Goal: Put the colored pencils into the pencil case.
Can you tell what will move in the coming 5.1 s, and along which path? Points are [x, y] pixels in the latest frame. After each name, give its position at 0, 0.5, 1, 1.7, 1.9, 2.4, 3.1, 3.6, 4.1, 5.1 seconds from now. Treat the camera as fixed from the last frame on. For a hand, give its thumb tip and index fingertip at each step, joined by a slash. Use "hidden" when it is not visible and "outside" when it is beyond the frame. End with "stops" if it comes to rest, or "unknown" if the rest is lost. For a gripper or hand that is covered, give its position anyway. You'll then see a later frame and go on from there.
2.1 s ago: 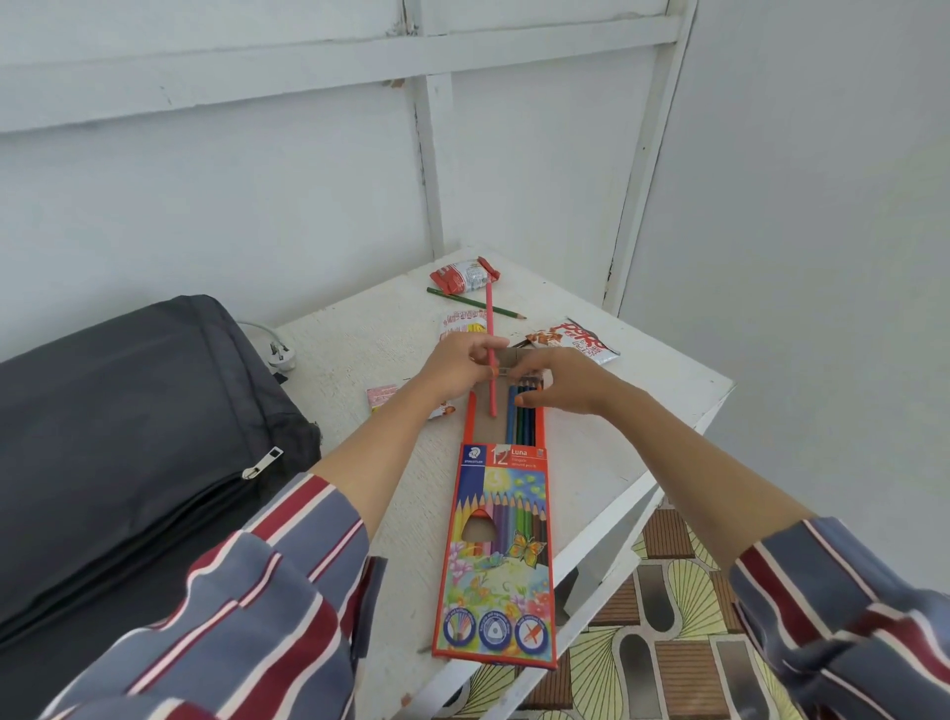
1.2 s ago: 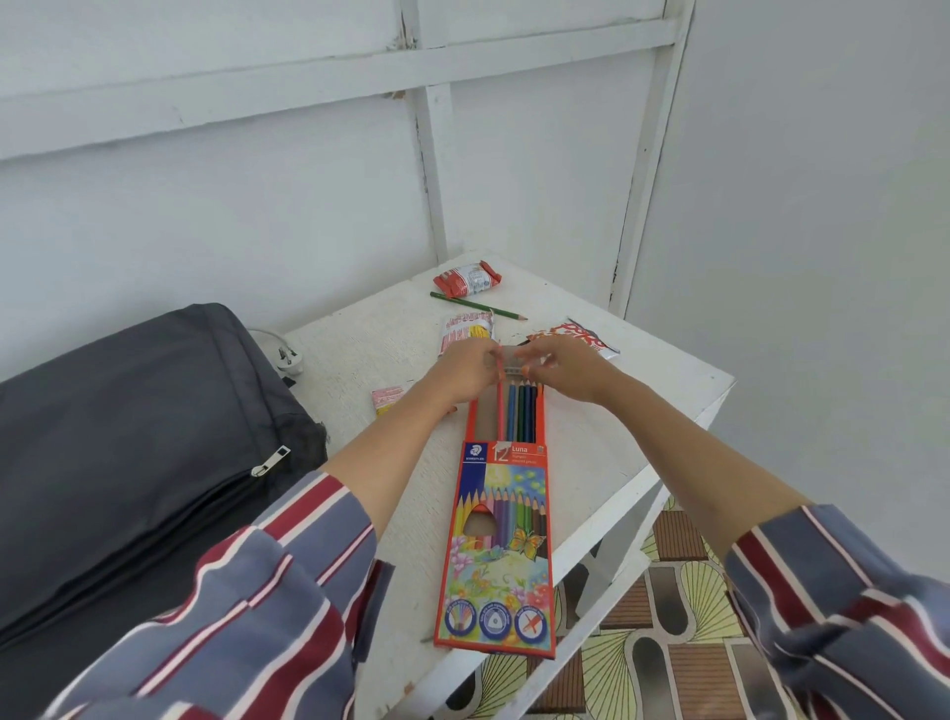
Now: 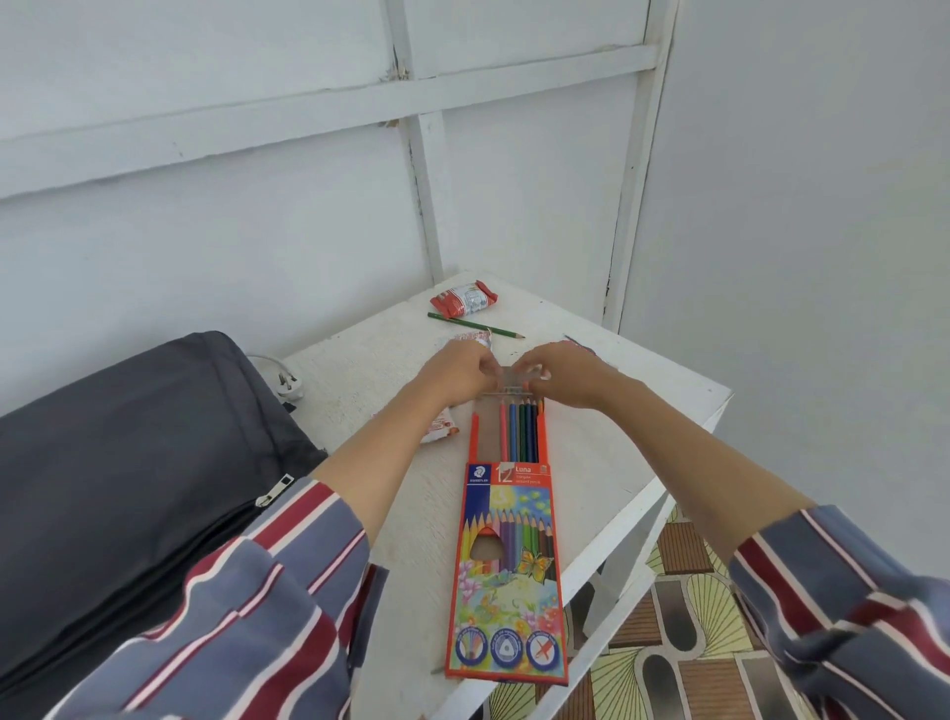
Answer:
green colored pencil: [475, 325] [475, 325] [480, 326] [461, 331] [468, 319] [478, 292] [470, 287] [468, 363] [462, 367] [463, 391]
dark brown colored pencil: hidden [490, 385] [490, 385] [486, 370] [493, 361] [499, 337] [524, 312] [521, 364] [501, 386] [498, 414]
left hand: [494, 376]/[498, 371] [488, 330]/[492, 328] [492, 332]/[500, 325] [495, 329]/[502, 332] [494, 316]/[503, 317] [487, 289]/[493, 285] [470, 253]/[481, 236] [467, 341]/[480, 306] [463, 345]/[475, 314] [464, 364]/[476, 334]
right hand: [528, 379]/[511, 366] [545, 335]/[532, 331] [519, 356]/[510, 348] [511, 344]/[506, 343] [524, 336]/[512, 329] [523, 312]/[515, 296] [534, 268]/[543, 239] [521, 348]/[518, 308] [494, 361]/[492, 327] [522, 415]/[498, 358]

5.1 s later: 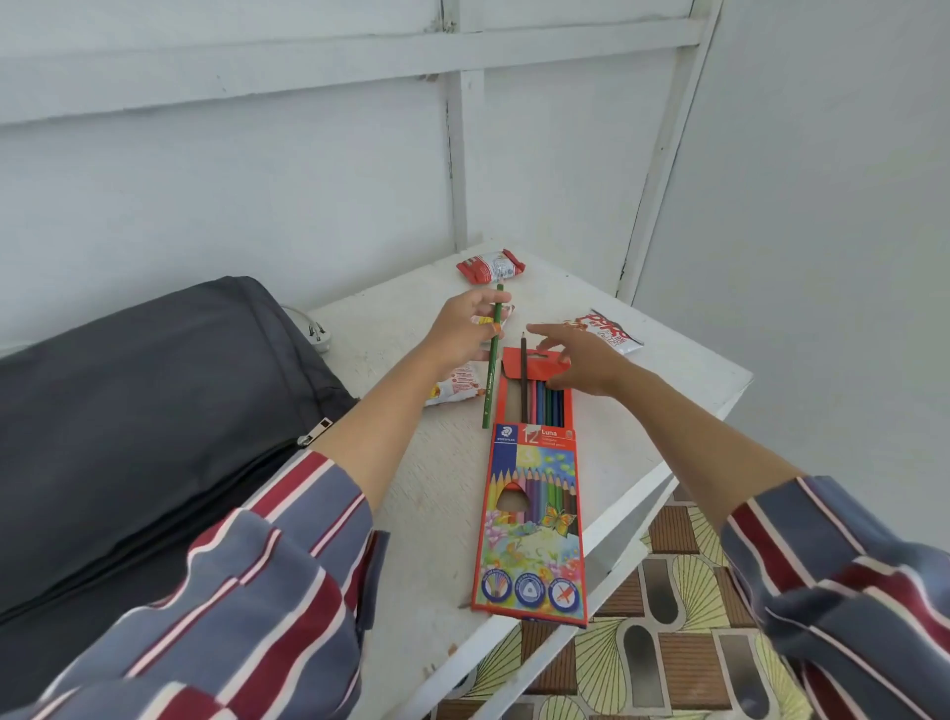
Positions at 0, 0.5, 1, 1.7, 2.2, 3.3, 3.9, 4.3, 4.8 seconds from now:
green colored pencil: [494, 353] [502, 354] [502, 347] [501, 343] [505, 339] [523, 373] [515, 396] [522, 397] [523, 396]
left hand: [499, 327]/[512, 299] [502, 332]/[520, 305] [502, 323]/[520, 296] [503, 320]/[521, 295] [508, 316]/[525, 290] [532, 350]/[534, 316] [521, 364]/[527, 356] [525, 385]/[528, 364] [496, 330]/[496, 324]
right hand: [548, 382]/[528, 325] [551, 372]/[525, 344] [556, 329]/[524, 312] [527, 355]/[519, 344] [523, 370]/[524, 348] [541, 351]/[522, 346] [557, 356]/[538, 339] [558, 357]/[540, 339] [533, 335]/[517, 323]

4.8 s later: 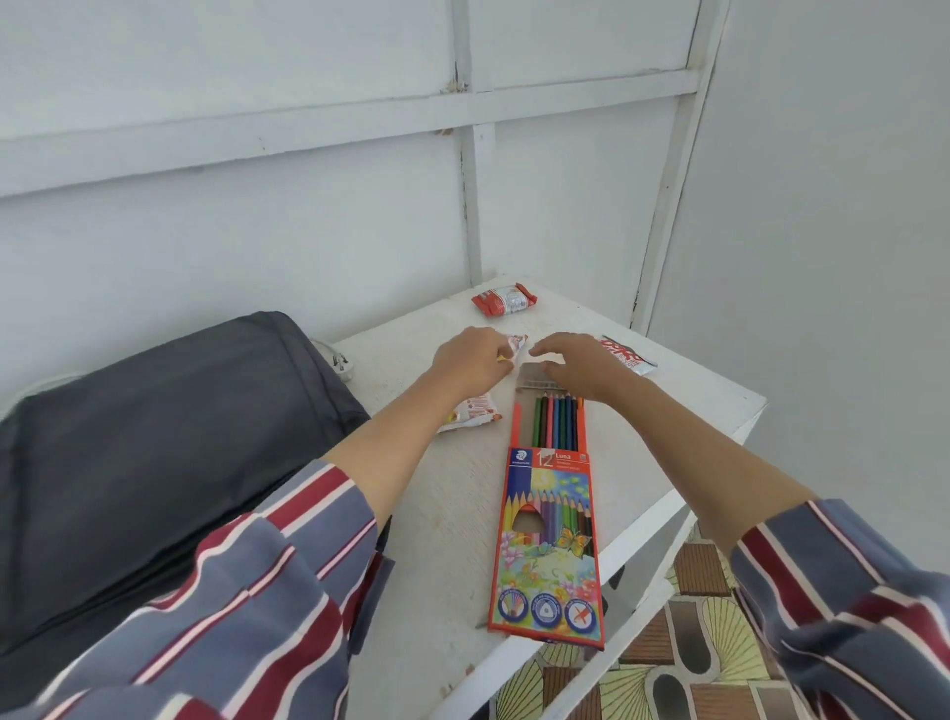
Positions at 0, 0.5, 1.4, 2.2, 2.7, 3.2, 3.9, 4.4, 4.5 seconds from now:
peach colored pencil: hidden outside outside outside outside outside outside [404, 373] [446, 362]
black colored pencil: hidden outside outside outside outside outside outside [442, 401] [496, 391]
left hand: [509, 357]/[509, 352] [285, 425]/[288, 417] outside outside outside outside outside/[6, 484] [398, 402]/[408, 363] [446, 389]/[456, 354]
right hand: [544, 362]/[529, 351] [317, 430]/[301, 406] outside outside outside outside outside [441, 393]/[446, 354] [492, 382]/[493, 346]

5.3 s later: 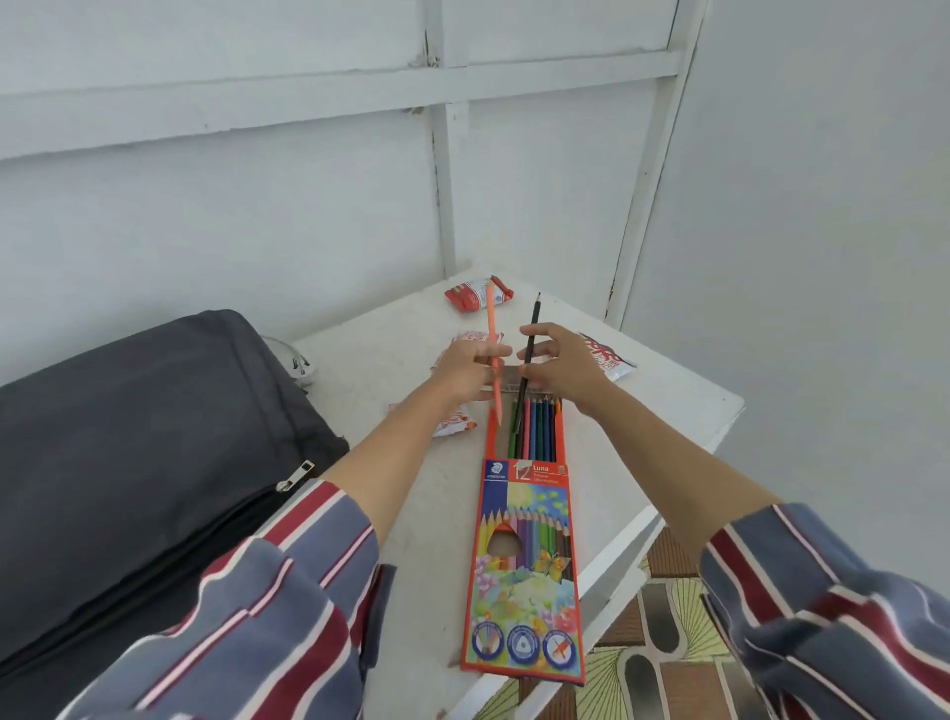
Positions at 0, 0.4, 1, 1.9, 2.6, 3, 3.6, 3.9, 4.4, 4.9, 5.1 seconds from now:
peach colored pencil: [494, 350] [493, 365] [493, 364] [495, 360] [504, 369] [521, 323] [525, 348] [510, 378] [503, 411] [500, 428] [498, 434]
black colored pencil: [527, 362] [517, 370] [510, 398] [510, 428] stops
left hand: [494, 375]/[510, 352] [496, 382]/[510, 361] [486, 384]/[507, 365] [490, 378]/[509, 360] [502, 379]/[511, 369] [485, 368]/[496, 361] [491, 412]/[504, 383] [490, 413]/[500, 381] [497, 415]/[501, 386] [493, 414]/[499, 394] [494, 412]/[497, 386]
right hand: [519, 369]/[520, 332] [511, 378]/[510, 342] [503, 406]/[513, 351] [503, 433]/[502, 392] [509, 373]/[498, 347] [521, 336]/[520, 328] [521, 351]/[540, 298] [506, 378]/[506, 346] [498, 413]/[493, 386] [498, 425]/[496, 397] [497, 425]/[492, 417]

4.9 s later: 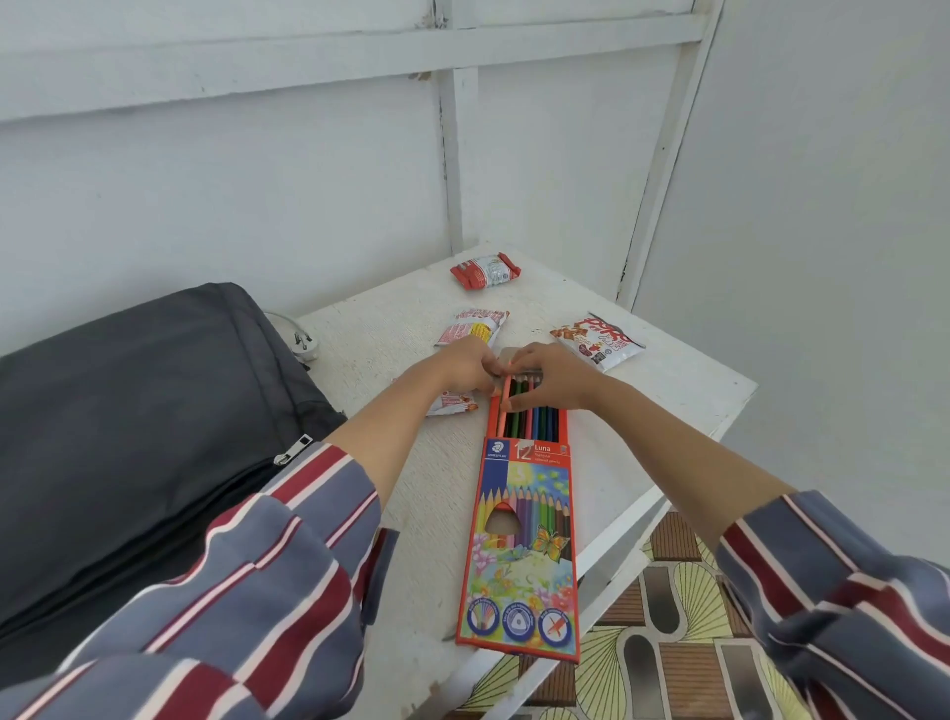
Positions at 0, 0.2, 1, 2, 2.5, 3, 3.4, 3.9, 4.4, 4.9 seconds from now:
yellow-orange colored pencil: hidden hidden outside outside outside outside outside [436, 394] [484, 340] [492, 340]
red colored pencil: hidden hidden hidden outside outside outside [219, 435] [527, 352] [520, 334] [509, 351]
left hand: [496, 392]/[503, 372] [497, 391]/[500, 365] outside/[5, 441] outside outside outside [100, 467]/[159, 416] [436, 390]/[465, 349] [484, 353]/[503, 318] [489, 355]/[511, 322]
right hand: [501, 404]/[500, 375] [499, 404]/[495, 396] [67, 439]/[61, 417] outside outside outside [225, 447]/[193, 411] [525, 365]/[514, 335] [519, 342]/[512, 315] [504, 354]/[502, 326]

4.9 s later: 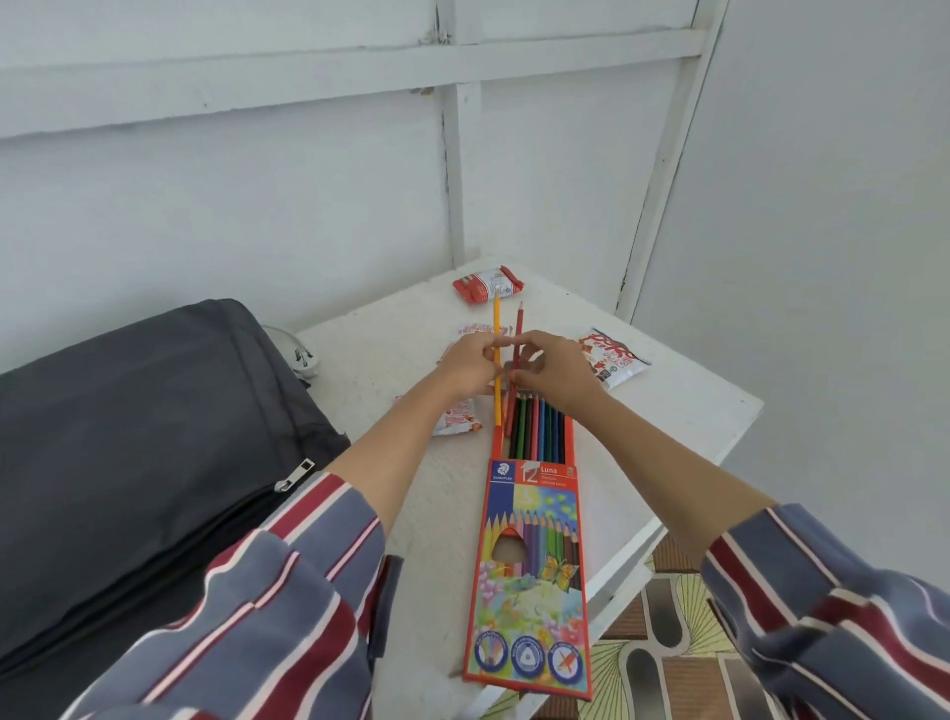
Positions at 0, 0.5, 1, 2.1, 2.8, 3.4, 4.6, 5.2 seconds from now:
yellow-orange colored pencil: [497, 359] [499, 369] [492, 369] [517, 359] [515, 402] [515, 417] [514, 429] [512, 428]
red colored pencil: [514, 368] [513, 389] [509, 408] [499, 429] stops
left hand: [493, 373]/[514, 339] [492, 377]/[509, 347] [486, 379]/[505, 351] [514, 368]/[522, 337] [531, 402]/[530, 376] [521, 399]/[523, 369] [523, 391]/[521, 371] [517, 390]/[513, 375]
right hand: [509, 372]/[506, 343] [509, 397]/[507, 370] [505, 402]/[500, 382] [541, 387]/[535, 370] [538, 398]/[531, 382] stops

